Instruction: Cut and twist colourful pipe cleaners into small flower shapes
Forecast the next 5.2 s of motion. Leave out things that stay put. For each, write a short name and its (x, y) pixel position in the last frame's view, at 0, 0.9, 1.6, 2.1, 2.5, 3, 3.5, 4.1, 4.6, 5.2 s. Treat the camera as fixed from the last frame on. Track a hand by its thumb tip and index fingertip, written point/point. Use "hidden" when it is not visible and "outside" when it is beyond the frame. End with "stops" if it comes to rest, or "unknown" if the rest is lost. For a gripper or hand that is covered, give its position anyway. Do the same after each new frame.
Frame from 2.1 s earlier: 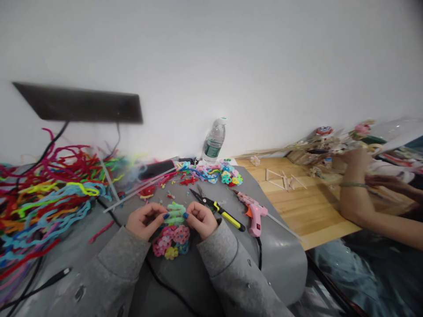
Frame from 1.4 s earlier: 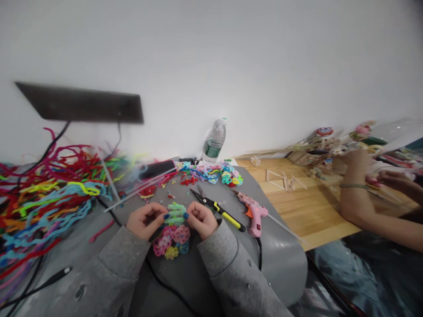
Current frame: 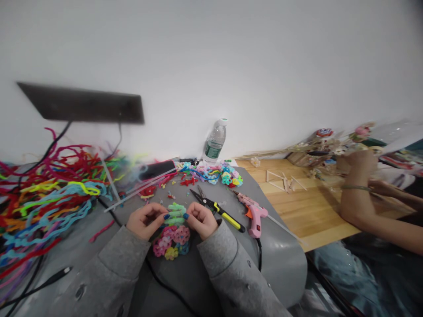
right hand: (184, 214)/(188, 218) (184, 213)/(189, 218) (184, 214)/(189, 218) (184, 213)/(189, 218) (184, 213)/(189, 218) (185, 213)/(188, 218) (185, 214)/(189, 218) (184, 213)/(189, 218) (184, 213)/(189, 219) (188, 209)/(187, 209)

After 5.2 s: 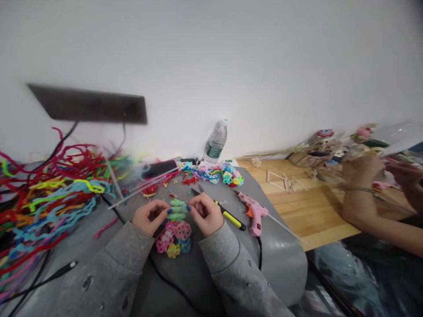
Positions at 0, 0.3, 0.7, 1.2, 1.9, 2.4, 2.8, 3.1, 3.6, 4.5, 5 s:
black and yellow snips: (219, 208) (219, 208) (221, 209) (207, 217) (218, 207) stops
right hand: (190, 207)/(189, 207) (189, 210)/(183, 209) (188, 212)/(186, 212) (206, 194)/(207, 197) (189, 211)/(190, 213) (185, 213)/(189, 217) (185, 214)/(190, 217) (185, 214)/(189, 217) (185, 215)/(189, 217) (185, 215)/(190, 218) (188, 208)/(193, 214)

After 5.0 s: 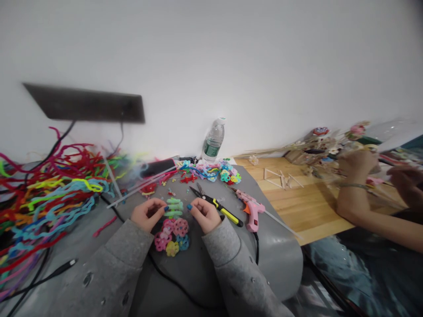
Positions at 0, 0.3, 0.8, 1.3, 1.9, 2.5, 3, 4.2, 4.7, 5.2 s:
short blue pipe cleaner piece: hidden hidden (161, 224) (158, 224) (153, 203) (155, 208) stops
short pale green pipe cleaner piece: hidden hidden hidden hidden hidden (145, 204) (147, 206) (146, 198) (159, 202) (154, 199)
left hand: (167, 207)/(167, 207) (168, 209)/(168, 210) (161, 206)/(161, 206) (151, 224)/(154, 219) (143, 204)/(143, 204) (135, 202)/(139, 198) (137, 206)/(137, 206) (142, 203)/(138, 205) (152, 206)/(151, 207) unknown
right hand: (186, 205)/(191, 212) (190, 200)/(193, 210) (192, 201)/(199, 215) (195, 203)/(202, 216) (195, 204)/(201, 216) (195, 203)/(201, 216) (194, 202)/(200, 215) (194, 202)/(200, 215) (183, 207)/(186, 206) (186, 205)/(188, 208)

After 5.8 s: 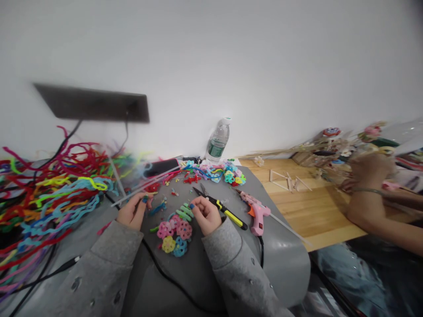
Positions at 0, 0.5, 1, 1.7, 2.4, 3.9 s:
short blue pipe cleaner piece: (157, 209) (157, 209) (157, 209) (160, 207) (168, 217) (178, 218)
right hand: (189, 206)/(191, 209) (190, 206)/(191, 209) (190, 206)/(191, 209) (189, 207)/(190, 210) (188, 210)/(184, 212) (184, 217)/(183, 216)

